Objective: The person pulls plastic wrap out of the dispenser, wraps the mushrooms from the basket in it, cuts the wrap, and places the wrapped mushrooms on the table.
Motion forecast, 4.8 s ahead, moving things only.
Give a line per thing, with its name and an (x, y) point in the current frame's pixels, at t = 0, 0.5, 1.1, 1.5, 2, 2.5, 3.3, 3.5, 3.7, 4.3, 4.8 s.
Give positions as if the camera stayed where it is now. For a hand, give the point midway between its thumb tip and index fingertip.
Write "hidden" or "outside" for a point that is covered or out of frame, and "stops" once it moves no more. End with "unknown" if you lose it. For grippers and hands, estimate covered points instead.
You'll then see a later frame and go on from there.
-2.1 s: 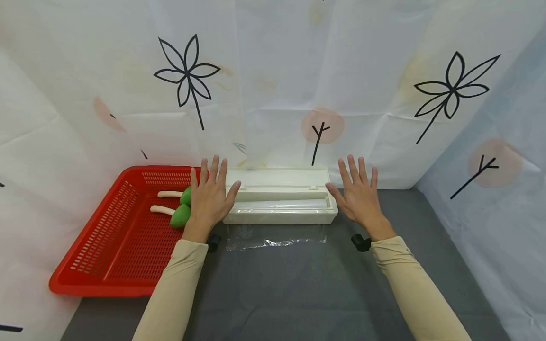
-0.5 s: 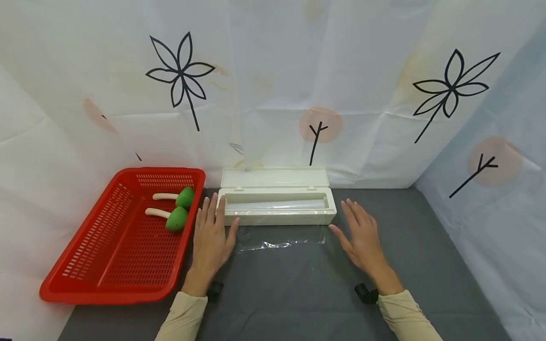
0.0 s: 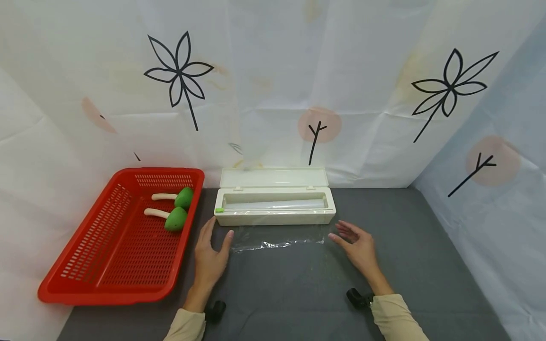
clear plastic wrap: (275, 237) (275, 237) (275, 236) (275, 235) (276, 229) (275, 230) (275, 202) (275, 197) (275, 193) (274, 181) (273, 176)
left hand: (221, 226) (224, 230) (226, 234) (224, 232) (223, 220) (223, 223) (220, 194) (220, 186) (219, 179) (214, 162) (209, 155)
right hand: (335, 230) (325, 232) (320, 239) (324, 236) (326, 230) (322, 229) (326, 199) (326, 190) (326, 183) (329, 164) (334, 155)

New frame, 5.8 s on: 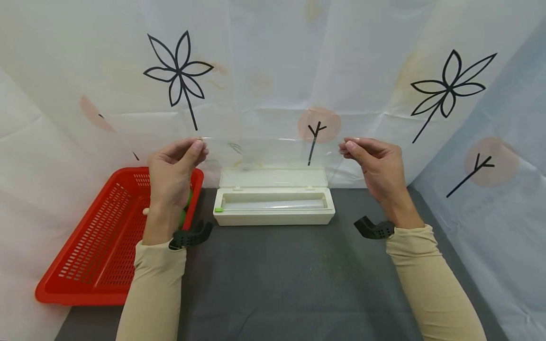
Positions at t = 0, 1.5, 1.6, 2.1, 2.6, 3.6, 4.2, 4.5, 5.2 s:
clear plastic wrap: (274, 169) (272, 255) (272, 258) (273, 268) stops
left hand: (198, 140) (224, 277) (224, 283) (220, 306) (219, 302) (227, 235) (229, 227) (230, 227) (223, 232)
right hand: (347, 144) (329, 286) (330, 292) (332, 312) (332, 312) (315, 241) (316, 232) (317, 234) (320, 269)

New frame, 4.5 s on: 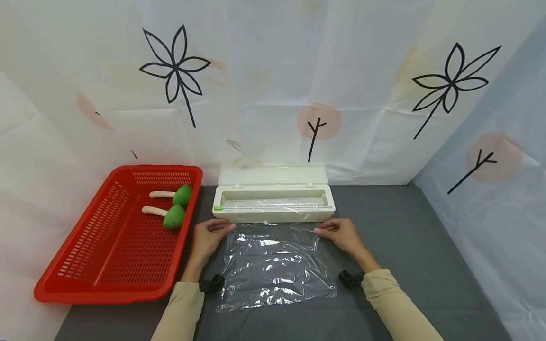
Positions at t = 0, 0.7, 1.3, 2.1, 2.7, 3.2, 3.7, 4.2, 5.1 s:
left hand: (229, 225) (222, 230) (213, 222) (153, 194) (150, 207) (150, 212) (156, 216) (156, 216) (144, 216)
right hand: (317, 231) (320, 266) (320, 274) stops

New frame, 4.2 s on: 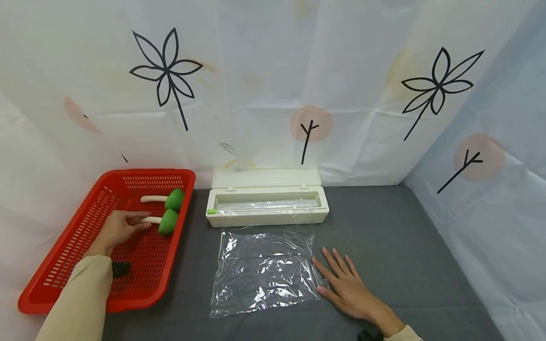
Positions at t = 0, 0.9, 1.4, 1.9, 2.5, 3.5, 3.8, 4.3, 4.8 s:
green-capped toy mushroom: (161, 222) (153, 218) (160, 195) (186, 186) (252, 225) (285, 266) stops
left hand: (147, 221) (135, 221) (141, 199) (170, 192) (234, 231) (269, 270) (270, 272) (267, 271) (249, 279)
right hand: (315, 276) (314, 276) (314, 276) (314, 276) (314, 276) (314, 276) (314, 276) (317, 278) (319, 296)

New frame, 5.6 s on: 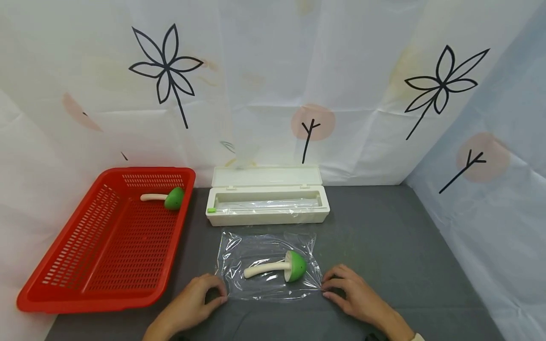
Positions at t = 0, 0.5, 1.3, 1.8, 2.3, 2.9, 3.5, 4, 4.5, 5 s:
clear plastic wrap: (268, 264) (269, 261) (269, 254) (269, 253) (268, 253) (269, 251) (269, 247) (269, 242) (270, 241) (271, 238)
green-capped toy mushroom: (282, 266) (282, 266) (279, 259) (277, 254) (278, 255) (277, 251) (279, 249) (281, 253) (282, 250) (283, 245)
left hand: (224, 303) (224, 294) (222, 260) (222, 256) (232, 263) (233, 268) (227, 262) (225, 261) stops
right hand: (321, 295) (322, 291) (318, 256) (311, 247) (310, 249) (302, 259) (307, 254) (315, 257) (318, 249) (318, 251)

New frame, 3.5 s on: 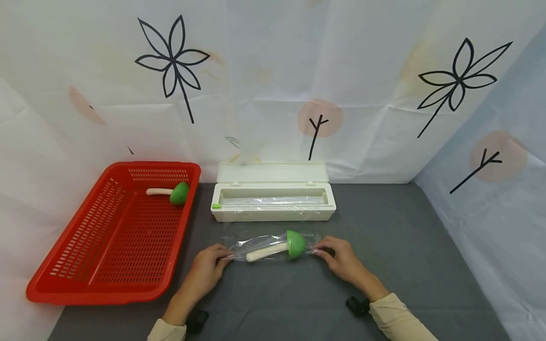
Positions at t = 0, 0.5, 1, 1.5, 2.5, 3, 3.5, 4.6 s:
clear plastic wrap: (274, 245) (274, 240) (275, 239) (276, 236) (276, 226) stops
green-capped toy mushroom: (283, 247) (286, 252) (287, 248) (288, 243) (288, 231) (287, 229) (287, 229) (283, 232)
left hand: (231, 259) (229, 258) (228, 252) (230, 254) (231, 227) (232, 227) (238, 222) (254, 234)
right hand: (312, 253) (320, 256) (323, 248) (323, 250) (318, 228) (315, 226) (317, 224) (300, 237)

